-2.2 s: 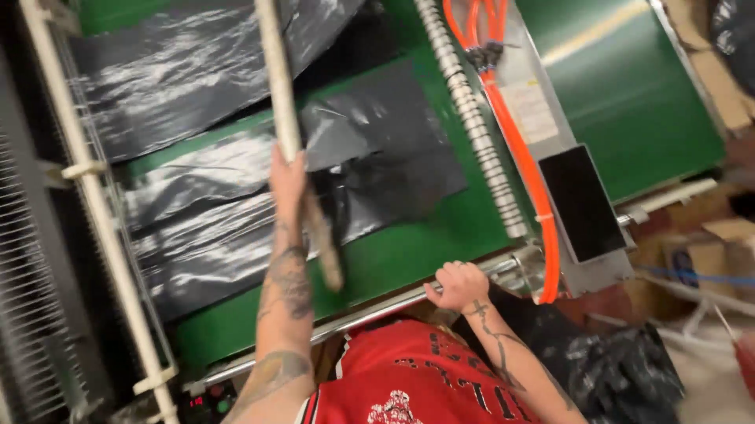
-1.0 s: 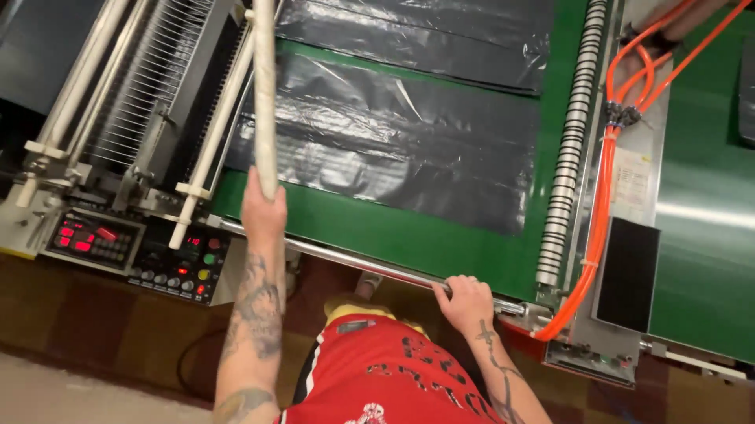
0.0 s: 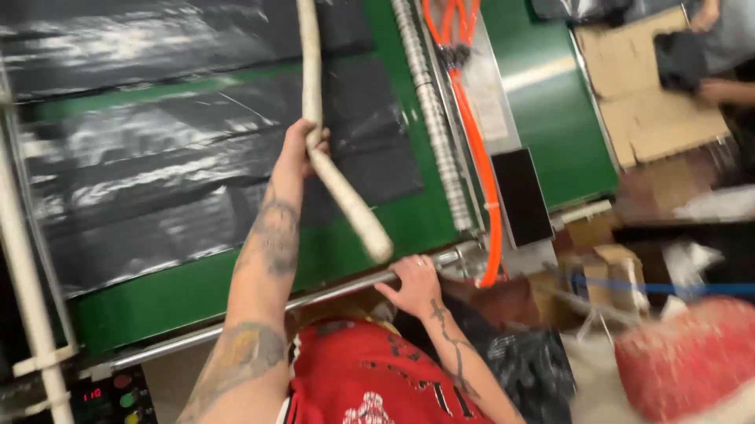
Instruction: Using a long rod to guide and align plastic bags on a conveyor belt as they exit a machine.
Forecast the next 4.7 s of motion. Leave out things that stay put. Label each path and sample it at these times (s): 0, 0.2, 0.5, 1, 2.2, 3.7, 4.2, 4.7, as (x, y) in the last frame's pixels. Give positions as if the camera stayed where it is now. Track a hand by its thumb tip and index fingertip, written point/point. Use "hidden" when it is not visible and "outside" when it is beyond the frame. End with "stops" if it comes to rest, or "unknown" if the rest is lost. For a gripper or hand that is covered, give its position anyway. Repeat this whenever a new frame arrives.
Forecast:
long white wrapped rod: (313, 106) (274, 159) (191, 200) (158, 128) (91, 314) (142, 205) (63, 138) (343, 88)
left hand: (316, 124)/(321, 125) (284, 211)/(272, 192) (241, 298)/(202, 288) (185, 159)/(153, 147) (161, 335)/(91, 336) (203, 285)/(158, 278) (110, 184)/(53, 163) (351, 94)/(336, 89)
right hand: (374, 285)/(391, 270) (377, 286)/(392, 272) (382, 282)/(393, 267) (382, 284)/(390, 269) (310, 309)/(310, 282) (371, 279)/(392, 267) (368, 283)/(388, 271) (363, 283)/(382, 271)

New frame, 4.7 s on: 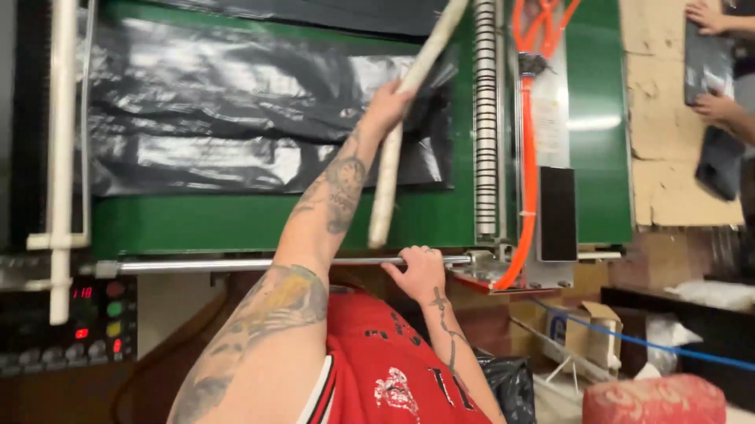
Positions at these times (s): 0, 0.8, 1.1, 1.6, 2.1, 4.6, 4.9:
long white wrapped rod: (413, 80) (134, 145) (108, 74) (400, 78) (322, 152) (161, 38) (349, 74)
left hand: (420, 88)/(404, 80) (176, 202)/(132, 182) (143, 117)/(92, 81) (405, 86)/(394, 73) (316, 225)/(294, 193) (205, 100)/(179, 85) (361, 89)/(340, 67)
right hand: (383, 267)/(402, 262) (385, 266)/(419, 279) (391, 253)/(418, 269) (391, 252)/(414, 265) (389, 248)/(414, 258) (378, 266)/(401, 256) (381, 264)/(404, 254)

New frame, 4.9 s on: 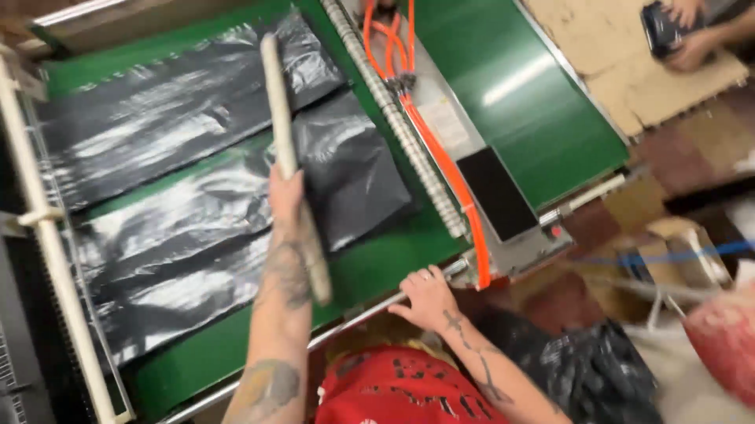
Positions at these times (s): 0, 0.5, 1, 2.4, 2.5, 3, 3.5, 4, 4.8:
long white wrapped rod: (287, 159) (255, 181) hidden (263, 260) (245, 261) (224, 299) (180, 302) (201, 298) (122, 288)
left hand: (301, 166)/(278, 158) (257, 202)/(263, 200) (147, 271)/(137, 278) (296, 330)/(265, 321) (289, 328)/(257, 323) (271, 333)/(239, 331) (232, 348)/(196, 347) (240, 347)/(208, 341) (160, 364)/(138, 337)
right hand: (386, 307)/(405, 287) (409, 301)/(397, 255) (387, 312)/(402, 290) (386, 301)/(419, 298) (384, 303)/(417, 299) (384, 307)/(411, 299) (443, 154)/(424, 145) (286, 304)/(294, 295) (250, 352)/(230, 326)

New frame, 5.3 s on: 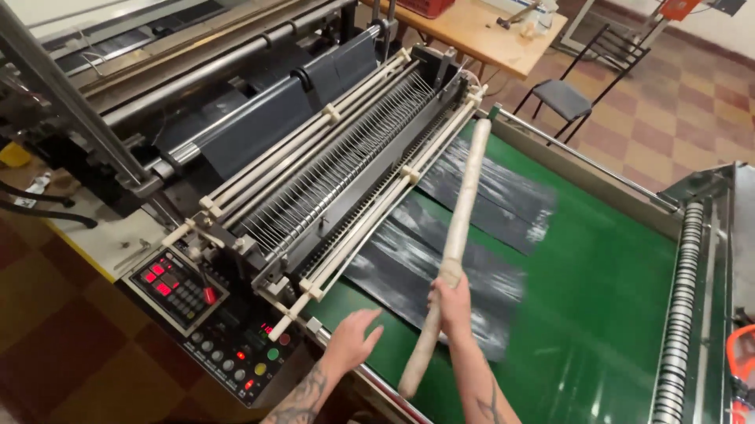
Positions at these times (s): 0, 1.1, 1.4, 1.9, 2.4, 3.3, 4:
long white wrapped rod: (454, 253) (523, 282) (449, 256) (410, 234) (499, 279) (427, 238) (444, 239)
left hand: (382, 332)/(379, 314) (386, 347)/(376, 341) (375, 351)/(374, 345) (379, 347)/(377, 337) (379, 346)/(375, 334) (426, 297)/(397, 261) (451, 259)/(441, 248)
right hand: (439, 282)/(446, 275) (463, 361)/(473, 342) (434, 345)/(442, 340) (408, 328)/(414, 321) (465, 325)/(484, 322) (405, 346)/(419, 322) outside

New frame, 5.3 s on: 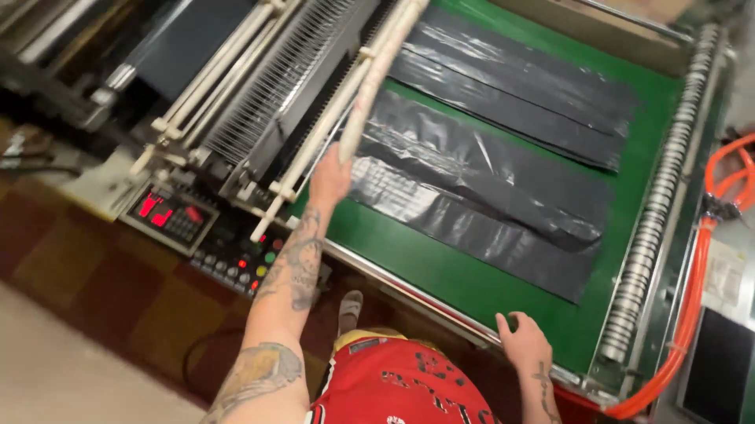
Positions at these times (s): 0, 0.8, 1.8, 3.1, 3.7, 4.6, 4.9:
long white wrapped rod: (354, 130) (561, 212) (405, 144) (448, 106) (418, 135) (519, 118) (425, 124)
left hand: (351, 162)/(341, 145) (568, 216)/(555, 207) (368, 228)/(356, 221) (345, 223)/(349, 228) (347, 227)/(351, 233) (293, 185)/(305, 156) (356, 232)/(359, 220)
right hand: (498, 313)/(510, 315) (505, 314)/(508, 317) (398, 163)/(409, 151) (433, 148)/(449, 122) (408, 160)/(420, 149) (502, 161)/(511, 143) (426, 166)/(434, 147)

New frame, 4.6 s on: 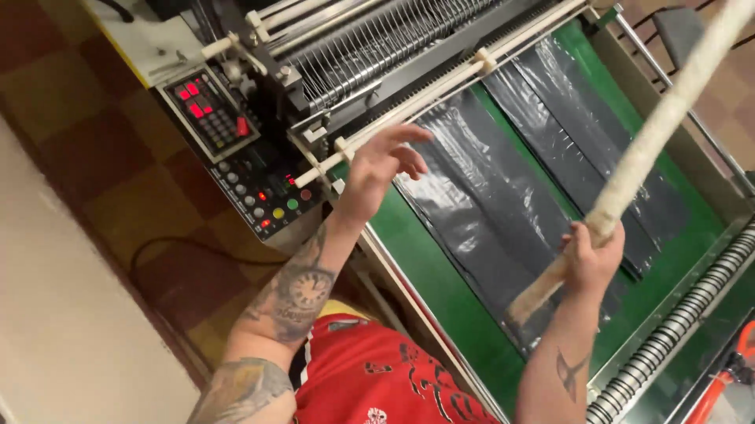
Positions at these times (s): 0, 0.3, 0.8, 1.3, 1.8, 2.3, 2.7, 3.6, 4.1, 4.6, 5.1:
long white wrapped rod: (619, 194) (528, 157) (509, 178) (591, 305) (539, 166) (467, 137) (583, 288) (549, 153) (495, 167) (598, 316) (550, 200)
left hand: (397, 162)/(422, 138) (397, 222)/(403, 211) (391, 222)/(388, 225) (393, 219)/(388, 225) (393, 211)/(394, 215) (391, 214)/(389, 219) (383, 215)/(383, 220) (393, 220)/(391, 224) (388, 215)/(387, 221) stops
right hand: (580, 226)/(596, 213) (509, 197)/(523, 182) (485, 199)/(502, 197) (560, 306)/(571, 310) (510, 185)/(534, 170) (452, 156)/(461, 147) (552, 294)/(558, 299) (522, 189)/(534, 176) (479, 181)/(482, 179) (569, 318)/(578, 319) (522, 224)/(549, 201)

